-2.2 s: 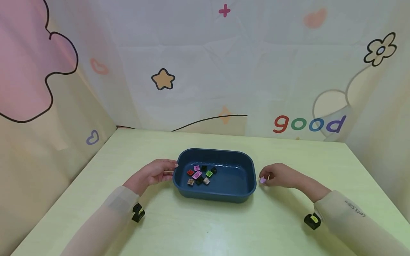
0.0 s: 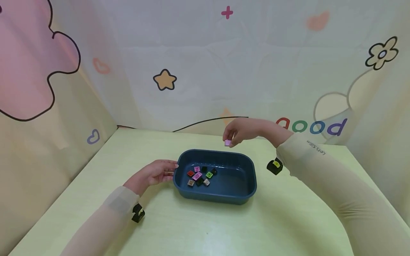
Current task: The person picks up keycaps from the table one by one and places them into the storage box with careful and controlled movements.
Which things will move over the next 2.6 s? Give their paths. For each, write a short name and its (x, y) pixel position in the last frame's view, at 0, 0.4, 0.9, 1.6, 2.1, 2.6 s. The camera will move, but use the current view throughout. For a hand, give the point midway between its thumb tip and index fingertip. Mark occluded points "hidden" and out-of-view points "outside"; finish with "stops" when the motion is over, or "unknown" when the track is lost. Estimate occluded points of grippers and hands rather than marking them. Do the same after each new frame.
light pink keycap: (228, 143) (222, 148) (214, 162) (213, 175) (213, 179) (214, 179)
right hand: (227, 143) (222, 148) (215, 160) (214, 173) (213, 176) (213, 176)

